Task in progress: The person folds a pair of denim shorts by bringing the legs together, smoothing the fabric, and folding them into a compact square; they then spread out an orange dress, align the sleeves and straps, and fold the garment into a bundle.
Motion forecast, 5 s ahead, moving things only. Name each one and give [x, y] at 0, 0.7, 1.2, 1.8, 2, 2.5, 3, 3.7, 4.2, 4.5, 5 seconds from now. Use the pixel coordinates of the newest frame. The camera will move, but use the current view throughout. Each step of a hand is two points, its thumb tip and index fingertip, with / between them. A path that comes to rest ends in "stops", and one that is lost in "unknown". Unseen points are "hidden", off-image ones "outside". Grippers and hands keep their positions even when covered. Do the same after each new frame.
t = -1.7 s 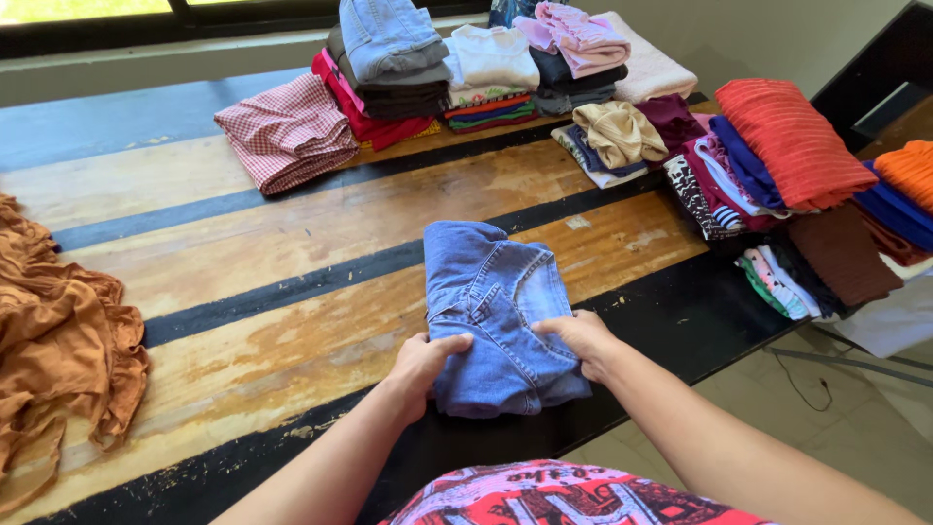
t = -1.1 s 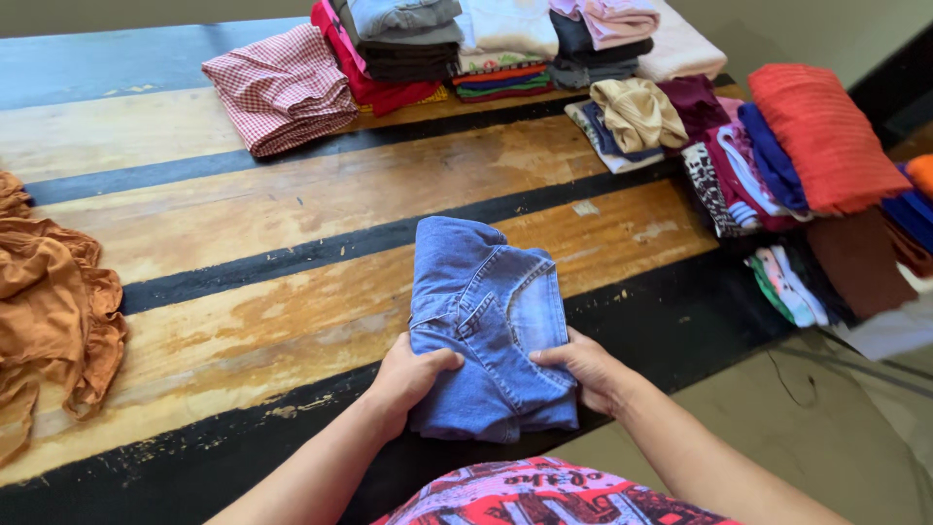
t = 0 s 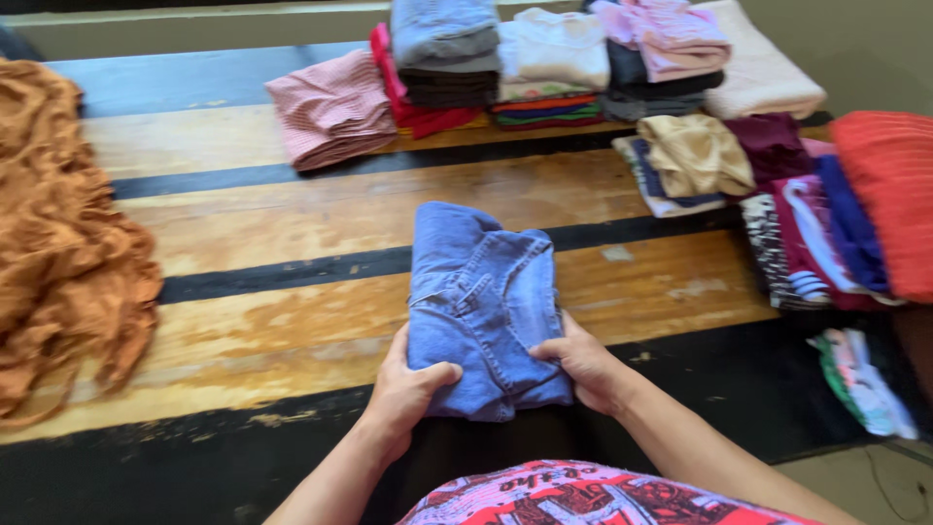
blue denim shorts: [484, 315] [144, 215] [192, 144] [229, 100] [190, 99] stops
orange dress: [61, 241] [61, 241] [61, 241] [61, 241] [61, 241] outside outside [310, 338] [238, 346] [220, 341] [102, 305]
left hand: [457, 371]/[430, 319] [165, 256]/[166, 244] [221, 202]/[203, 198] [218, 124]/[232, 125] [187, 172]/[188, 161] [150, 330]/[149, 298] [318, 358]/[309, 320] [495, 350]/[491, 325] [478, 351]/[472, 317] [223, 365]/[190, 351] [339, 275]/[349, 240]
right hand: [533, 350]/[526, 305] [301, 255]/[325, 235] [245, 193]/[272, 171] [302, 270]/[302, 195] [301, 276]/[296, 203] [307, 352]/[305, 272] [360, 387]/[371, 377] [744, 331]/[737, 329] [612, 201]/[608, 206] [490, 359]/[482, 330] [247, 451]/[250, 407]

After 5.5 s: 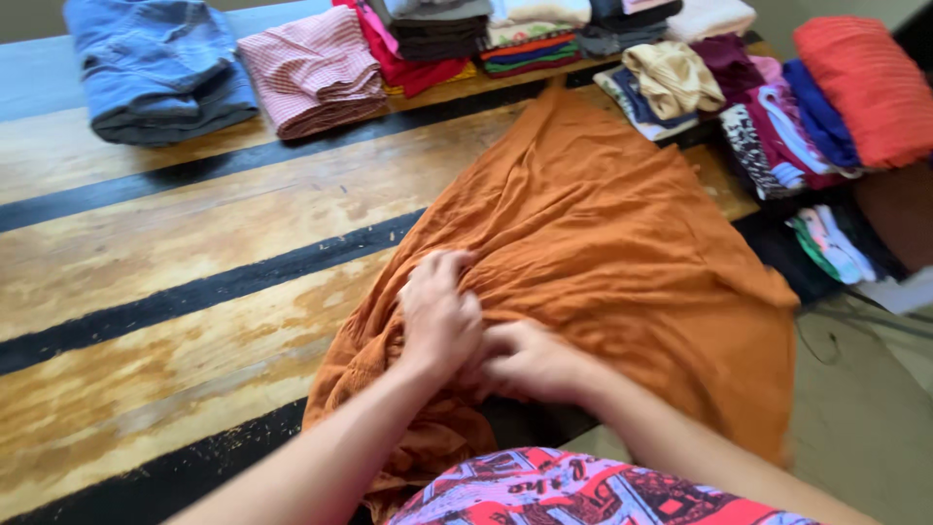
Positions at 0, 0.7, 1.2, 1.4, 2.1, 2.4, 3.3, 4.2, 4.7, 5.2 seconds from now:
orange dress: [561, 270] [580, 318] [581, 332] [569, 339] [533, 340] [477, 303] [559, 297] [507, 304] [489, 315] [481, 305]
left hand: [469, 297]/[477, 261] [197, 418]/[84, 400] [308, 373]/[288, 321] [248, 407]/[212, 379] [173, 368]/[164, 366] [102, 465]/[84, 483] [178, 385]/[190, 383] [320, 333]/[277, 293] [270, 346]/[226, 307] [287, 338]/[241, 299]
right hand: [483, 375]/[471, 376] [570, 288]/[583, 237] [550, 340]/[560, 270] [579, 344]/[613, 280] [588, 256]/[626, 220] [516, 174]/[524, 139] [657, 290]/[681, 266] [584, 280]/[600, 285] [588, 238]/[593, 251] [509, 91]/[508, 79]

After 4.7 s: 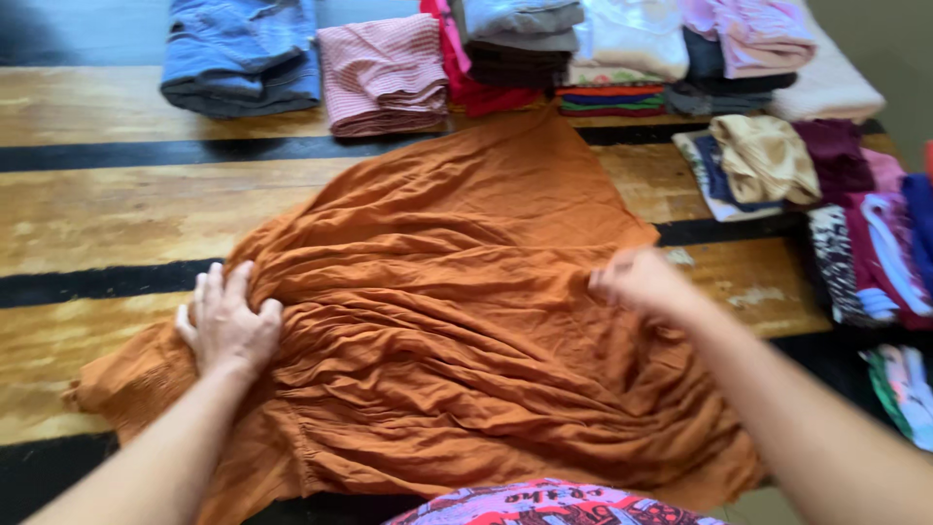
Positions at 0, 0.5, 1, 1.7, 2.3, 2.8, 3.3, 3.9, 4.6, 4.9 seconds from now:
orange dress: [445, 321] [472, 317] [451, 326] [486, 338] [465, 338] [483, 328] [468, 339] [472, 325] [477, 330] [490, 324]
left hand: [271, 306]/[244, 262] [287, 302]/[256, 258] [265, 307]/[238, 269] [226, 268]/[226, 262] [207, 368]/[201, 343] [206, 310]/[215, 303] [180, 326]/[188, 309] [178, 343]/[189, 325] [185, 344]/[196, 328] [166, 333]/[175, 319]
right hand: [599, 274]/[602, 289] [559, 114]/[561, 103] outside [710, 57]/[677, 55] [698, 274]/[693, 277] outside [665, 190]/[645, 193] [668, 181]/[640, 182] [682, 175]/[661, 177] [691, 231]/[678, 229]

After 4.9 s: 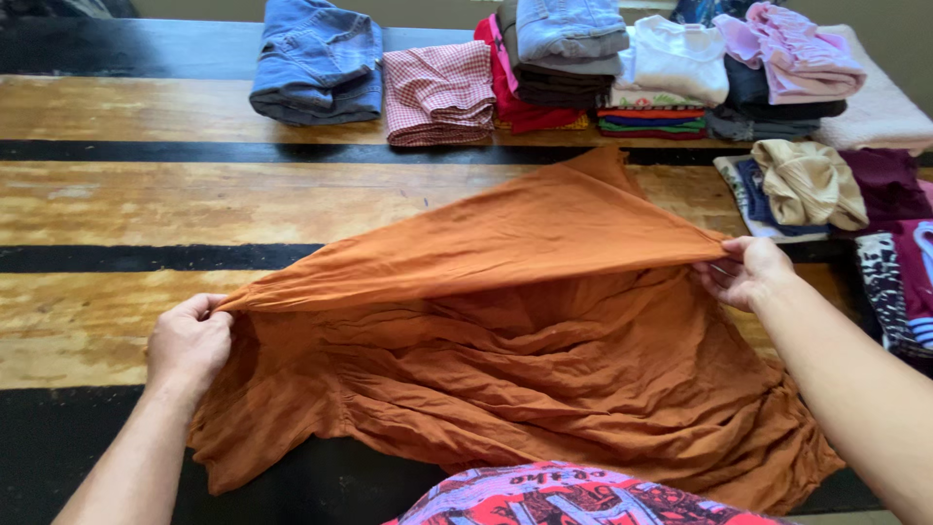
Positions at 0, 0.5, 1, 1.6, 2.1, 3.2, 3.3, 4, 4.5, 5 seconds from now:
orange dress: [518, 328] [506, 325] [516, 340] [513, 337] [516, 331] [514, 335] [523, 333] [514, 294] [526, 294] [513, 341]
left hand: [221, 317]/[229, 305] [279, 376]/[227, 345] [322, 335]/[300, 288] [267, 259]/[277, 236] [234, 274]/[243, 271] [277, 386]/[289, 380] [267, 380]/[279, 373] [226, 285]/[228, 264] [430, 327]/[446, 301] [407, 411]/[425, 376]
right hand: [724, 246]/[711, 244] [594, 261]/[590, 221] [695, 327]/[714, 275] [572, 356]/[566, 328] [578, 361]/[583, 355] [805, 469]/[789, 441] [835, 473]/[821, 448] [754, 245]/[754, 236] [692, 344]/[699, 313] [722, 427]/[721, 386]

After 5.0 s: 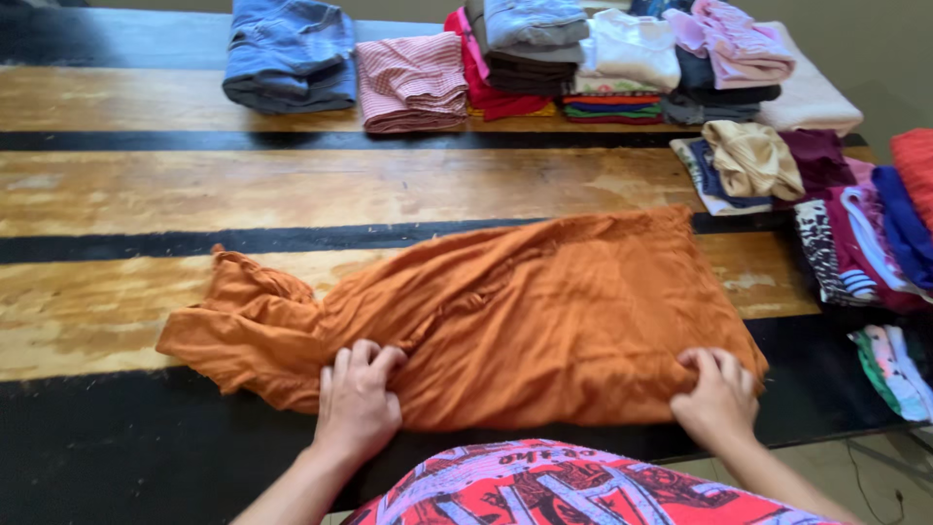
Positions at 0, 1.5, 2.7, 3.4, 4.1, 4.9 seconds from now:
orange dress: [488, 324] [492, 339] [497, 338] [484, 347] [499, 353] [481, 349]
left hand: [384, 393]/[401, 359] [227, 423]/[220, 414] [215, 336]/[194, 321] [386, 353]/[385, 336] [486, 287]/[488, 280] [462, 316]/[473, 310]
right hand: [686, 400]/[685, 361] [463, 347]/[460, 321] [351, 345]/[367, 327] [602, 360]/[604, 365] [680, 269]/[683, 260] [738, 289]/[736, 282]

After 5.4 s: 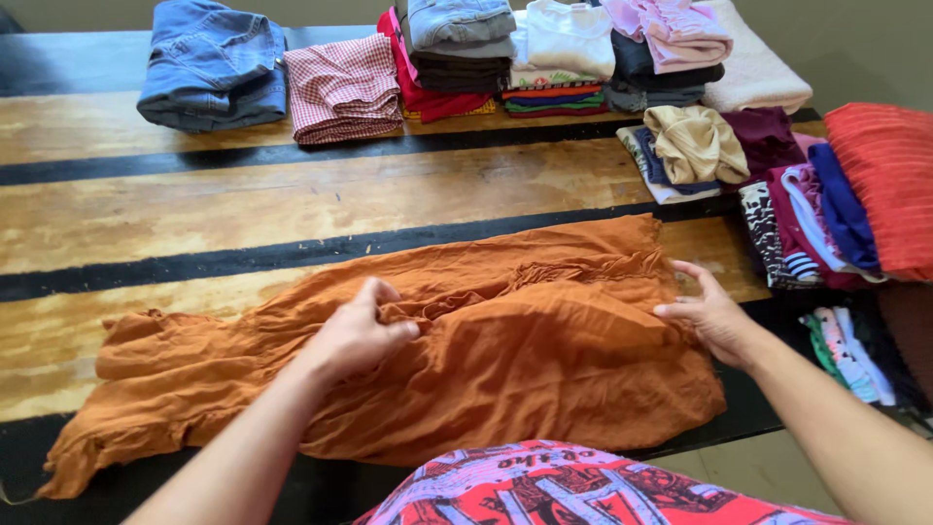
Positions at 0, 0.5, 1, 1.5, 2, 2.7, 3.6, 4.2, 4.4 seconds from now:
orange dress: [430, 350] [419, 345] [422, 352] [426, 353] [418, 358] [415, 362] [396, 358] [389, 370] [394, 366]
left hand: [410, 327]/[389, 297] [382, 364]/[391, 325] [396, 322]/[377, 310] [356, 267]/[346, 244] [331, 276]/[338, 272] [412, 379]/[421, 375] [393, 387]/[386, 386] [516, 424]/[509, 371] [476, 445]/[482, 397]
right hand: [664, 312]/[672, 269] [717, 326]/[698, 310] [670, 304]/[669, 297] [638, 237]/[644, 206] [687, 257]/[690, 251] [689, 343]/[715, 330] [687, 363]/[683, 350] [657, 345]/[692, 329] [686, 367]/[687, 335]

